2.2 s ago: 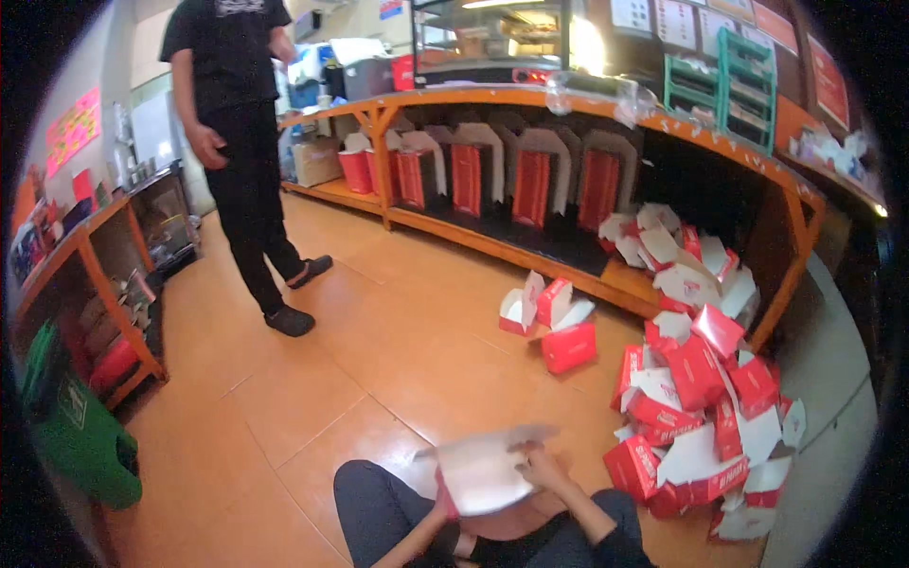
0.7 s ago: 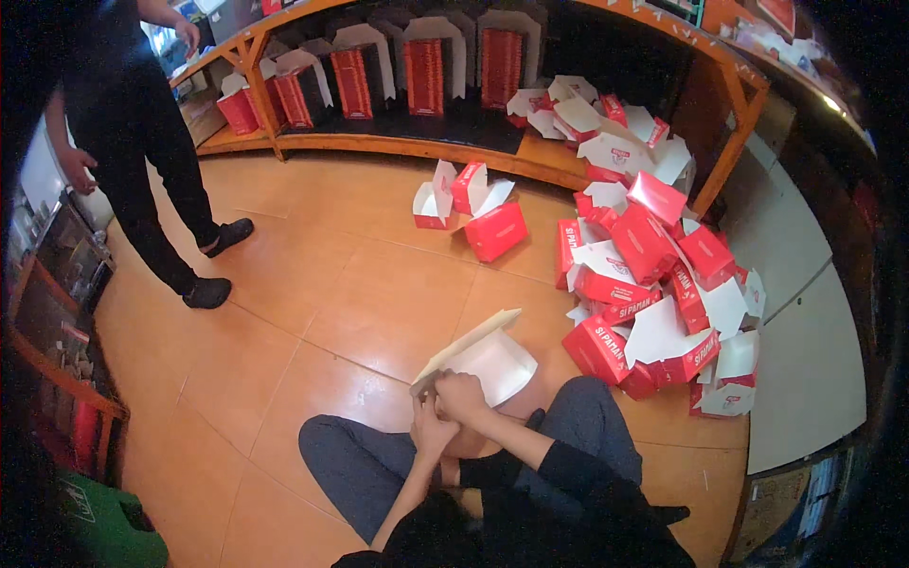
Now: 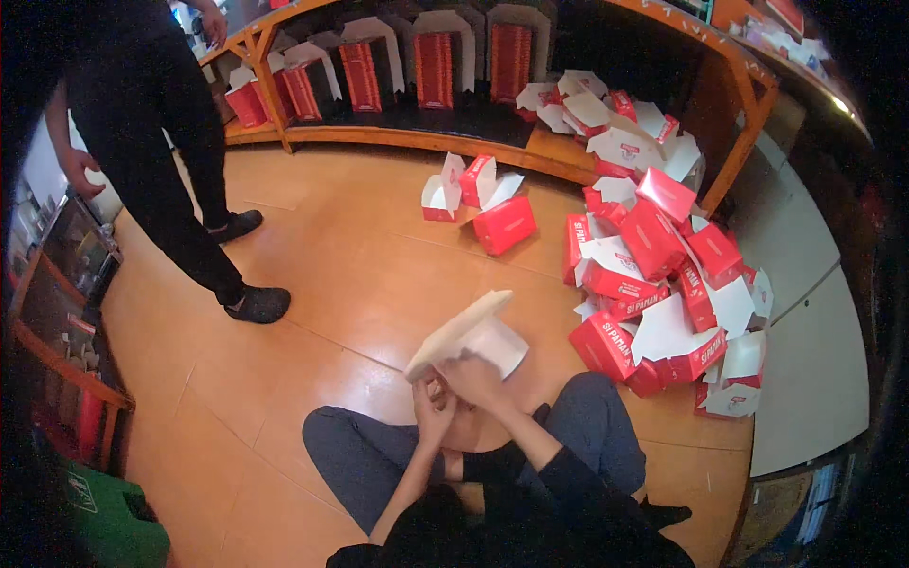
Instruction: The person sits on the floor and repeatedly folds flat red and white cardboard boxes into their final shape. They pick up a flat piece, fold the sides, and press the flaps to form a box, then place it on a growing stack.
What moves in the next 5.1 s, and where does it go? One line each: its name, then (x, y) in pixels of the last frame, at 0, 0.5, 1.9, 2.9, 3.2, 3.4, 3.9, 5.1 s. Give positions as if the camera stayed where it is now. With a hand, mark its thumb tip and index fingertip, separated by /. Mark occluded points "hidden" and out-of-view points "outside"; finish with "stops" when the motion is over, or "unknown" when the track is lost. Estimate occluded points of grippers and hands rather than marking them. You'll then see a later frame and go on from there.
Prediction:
stack of nested red and white boxes: (477, 355) (474, 374) (481, 375) (489, 349) (489, 352) (493, 351) (496, 345) (500, 341)
red and white cardboard box: (472, 342) (472, 359) (474, 361) hidden hidden hidden hidden hidden
red and white cardboard box: (652, 239) (652, 239) (656, 240) (484, 334) (484, 338) (487, 336) (491, 332) (491, 329)
left hand: (451, 393)/(433, 374) (426, 347)/(421, 352) (444, 385)/(435, 367) (463, 374)/(446, 357) (460, 375)/(444, 356) (461, 379)/(441, 359) (467, 380)/(442, 356) (479, 380)/(447, 355)
right hand: (451, 366)/(459, 362) (512, 340)/(515, 347) (661, 236)/(662, 231) (448, 370)/(449, 351) (444, 371)/(447, 347) (451, 370)/(454, 347) (452, 369)/(456, 348) (457, 364)/(460, 348)

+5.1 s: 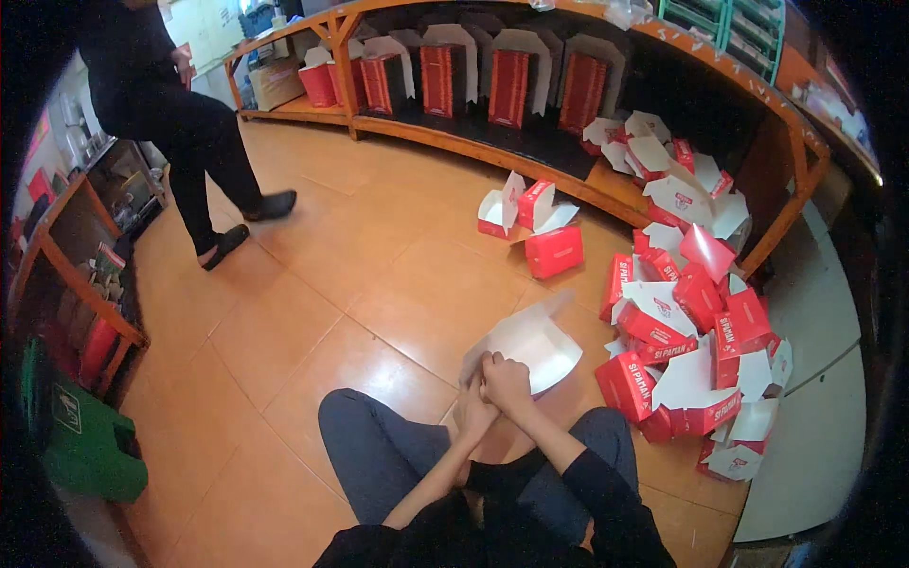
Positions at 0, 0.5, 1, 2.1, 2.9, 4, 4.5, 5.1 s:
stack of nested red and white boxes: (531, 361) (530, 356) (523, 359) (509, 379) (508, 379) (504, 408) (517, 392) (527, 372)
red and white cardboard box: (525, 348) (525, 345) (518, 344) (508, 361) (509, 362) hidden hidden hidden
red and white cardboard box: (656, 321) (656, 321) (656, 321) (656, 321) (656, 321) (509, 381) (526, 364) (526, 351)
left hand: (503, 394)/(477, 365) (510, 397)/(477, 365) (496, 392)/(486, 378) (466, 352)/(459, 354) (472, 369)/(459, 352) (477, 388)/(473, 372) (484, 391)/(476, 383) (484, 395)/(472, 378)
right hand: (486, 375)/(492, 360) (480, 371)/(489, 359) (494, 373)/(499, 372) (554, 344)/(554, 344) (593, 337)/(606, 326) (538, 366)/(539, 349) (531, 355)/(538, 339) (480, 383)/(485, 375)

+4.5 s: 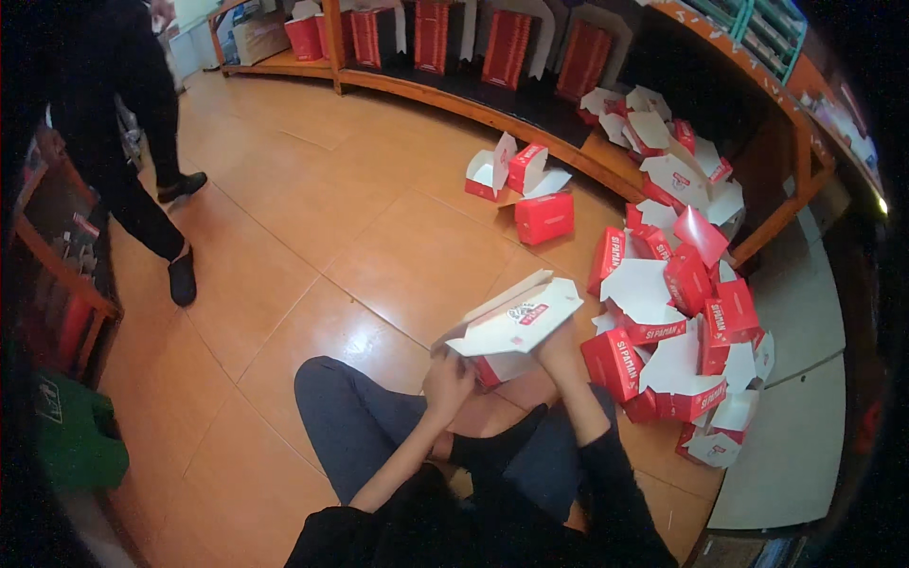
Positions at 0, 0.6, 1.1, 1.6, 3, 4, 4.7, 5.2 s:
stack of nested red and white boxes: (503, 364) (514, 344) (515, 341) (494, 360) (502, 368) (507, 335) (521, 332) (523, 335)
red and white cardboard box: (511, 334) (513, 321) (509, 320) (495, 325) (495, 339) hidden hidden hidden
red and white cardboard box: (642, 298) (642, 298) (642, 298) (642, 298) (642, 295) (497, 318) (514, 318) (518, 320)
left hand: (468, 362)/(460, 352) (468, 366)/(456, 347) (486, 369)/(459, 337) (455, 352)/(450, 325) (454, 350)/(456, 330) (476, 346)/(464, 325) (486, 354)/(468, 335) (495, 354)/(470, 332)
right hand: (519, 326)/(527, 309) (464, 354)/(470, 345) (463, 351)/(466, 343) (528, 318)/(538, 307) (612, 303)/(632, 300) (463, 366)/(470, 353) (486, 345)/(492, 335) (490, 350)/(491, 332)

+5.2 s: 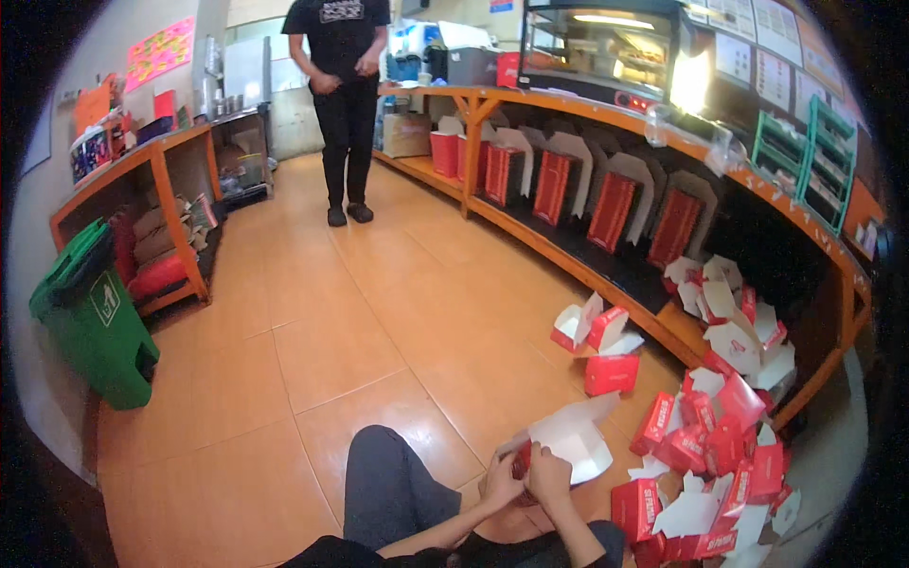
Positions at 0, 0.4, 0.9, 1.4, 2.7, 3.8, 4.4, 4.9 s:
stack of nested red and white boxes: (562, 463) (562, 464) (565, 460) (550, 473) (526, 487) (525, 485) (530, 475) (528, 476)
red and white cardboard box: (562, 444) (568, 444) (571, 439) (567, 443) (557, 459) (556, 458) (550, 439) (534, 445)
red and white cardboard box: (655, 423) (655, 423) (655, 423) (655, 423) (655, 423) (655, 423) (653, 426) (602, 482)
left hand: (534, 472)/(520, 450) (531, 475)/(518, 448) (531, 485)/(513, 450) (529, 476)/(519, 444) (510, 440)/(516, 432) (498, 445)/(502, 442) (496, 458)/(499, 452) (501, 466)/(504, 448)
right hand: (531, 468)/(538, 453) (529, 466)/(536, 452) (530, 458)/(535, 451) (559, 450)/(569, 447) (582, 473)/(581, 476) (648, 459)/(646, 459) (648, 442)/(634, 439) (588, 467)/(589, 447)

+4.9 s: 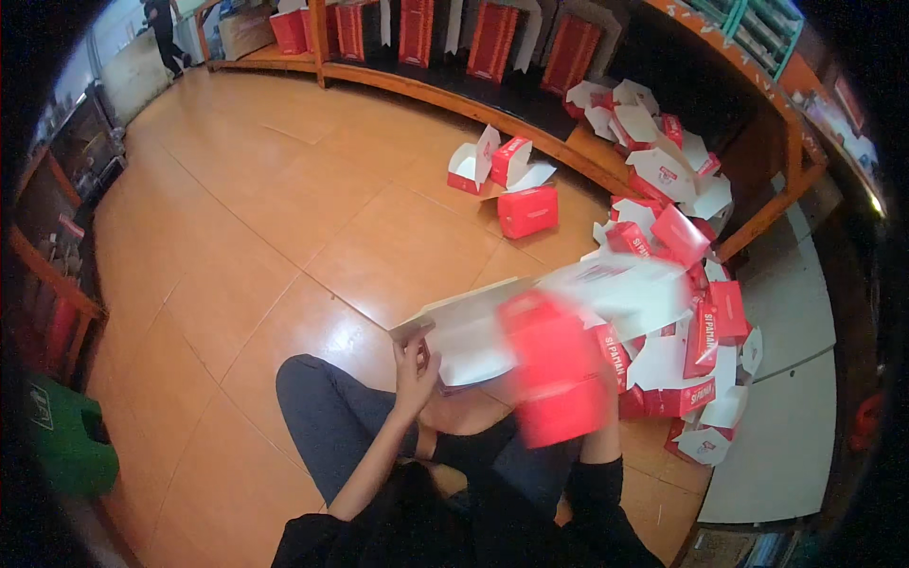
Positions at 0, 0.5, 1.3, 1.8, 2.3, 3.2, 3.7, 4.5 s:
stack of nested red and white boxes: (472, 358) (479, 367) (498, 355) (487, 351) (480, 364) (476, 359) (466, 355) (470, 352)
red and white cardboard box: (561, 355) (473, 326) (483, 334) (480, 320) (495, 315) (489, 320) (453, 325) (456, 322)
red and white cardboard box: (611, 355) (611, 355) (611, 355) (611, 355) (611, 355) (599, 354) (597, 352) (584, 368)
left hand: (438, 355)/(433, 333) (437, 360)/(432, 346) (456, 371)/(435, 339) (452, 360)/(437, 335) (446, 303)/(449, 294) (436, 328)/(432, 307) (416, 348)/(413, 324) (426, 354)/(410, 323)
right hand: (539, 336)/(532, 311) (533, 320)/(517, 304) (449, 340)/(456, 332) (467, 324)/(480, 319) (534, 313)/(535, 329) (592, 337)/(600, 336) (604, 344)/(601, 339) (559, 364)/(570, 347)

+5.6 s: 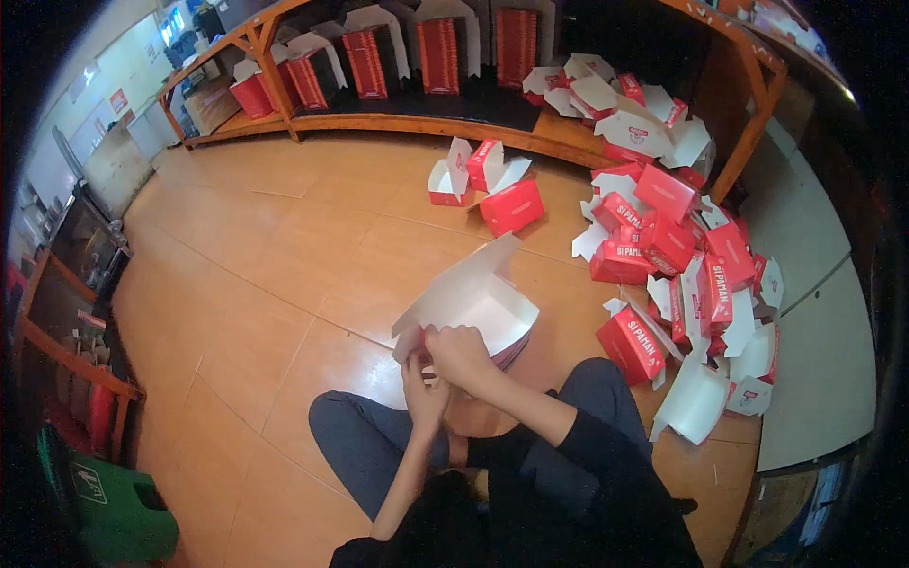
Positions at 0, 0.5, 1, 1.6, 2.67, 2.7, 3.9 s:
stack of nested red and white boxes: (490, 345) (493, 341) (469, 356) (486, 370) (488, 370) (488, 370) (500, 357)
red and white cardboard box: (469, 305) (472, 304) (462, 310) (482, 318) (484, 327) (483, 327) (476, 333)
red and white cardboard box: (633, 342) (633, 342) (633, 342) (633, 342) (633, 342) (633, 342) (651, 377)
left hand: (446, 370)/(418, 343) (458, 371)/(418, 338) (446, 369)/(417, 338) (436, 328)/(433, 318) (429, 348)/(430, 348) (432, 349)/(431, 349) (449, 360)/(439, 334)
right hand: (432, 351)/(437, 339) (429, 351)/(433, 345) (473, 306)/(482, 297) (525, 301)/(528, 306) (606, 310)/(628, 294) (604, 309)/(626, 294) (694, 396)/(691, 387)

